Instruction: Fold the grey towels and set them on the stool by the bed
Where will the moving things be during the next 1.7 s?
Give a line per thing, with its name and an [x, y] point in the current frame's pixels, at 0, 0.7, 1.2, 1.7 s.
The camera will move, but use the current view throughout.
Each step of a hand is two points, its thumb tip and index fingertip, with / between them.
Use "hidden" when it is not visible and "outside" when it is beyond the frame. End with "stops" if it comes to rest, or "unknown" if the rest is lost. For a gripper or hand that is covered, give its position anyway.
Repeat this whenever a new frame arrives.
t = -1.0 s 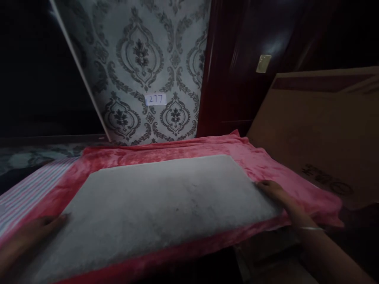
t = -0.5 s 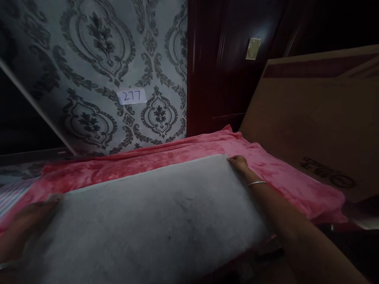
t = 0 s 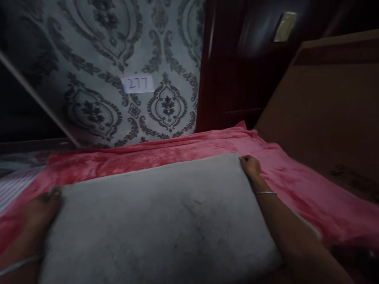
grey towel: [160, 221] [182, 220] [186, 217] [178, 221]

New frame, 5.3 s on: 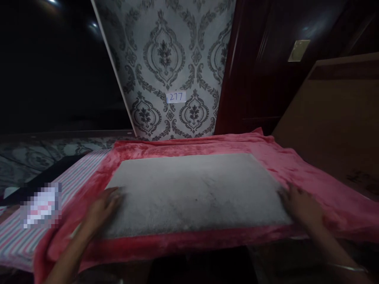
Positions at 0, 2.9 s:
grey towel: [189, 192] [199, 189]
left hand: [117, 198]/[117, 191] [139, 179]/[135, 173]
right hand: [278, 187]/[282, 184] [251, 166]/[251, 161]

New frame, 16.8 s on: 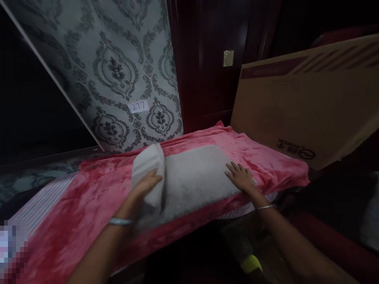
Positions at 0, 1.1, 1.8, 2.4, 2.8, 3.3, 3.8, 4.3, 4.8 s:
grey towel: hidden [192, 183] [193, 182] [197, 181] [197, 183] [195, 180] [192, 178] [175, 181] [167, 189]
right hand: [226, 172]/[226, 165] [185, 178]/[180, 167] [186, 179]/[185, 165] [177, 171]/[174, 165] [150, 164]/[149, 162] [147, 167]/[147, 167] unknown

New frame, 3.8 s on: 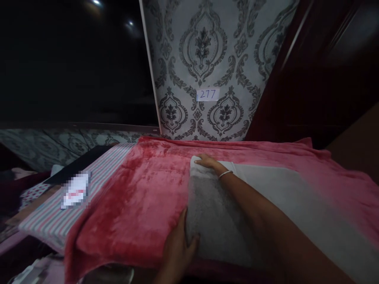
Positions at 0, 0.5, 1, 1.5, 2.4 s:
grey towel: [269, 209] [243, 202] [222, 202] stops
left hand: [192, 234]/[185, 207] [172, 223]/[171, 200] [162, 218]/[161, 199] [170, 218]/[171, 200] [208, 239]/[214, 220]

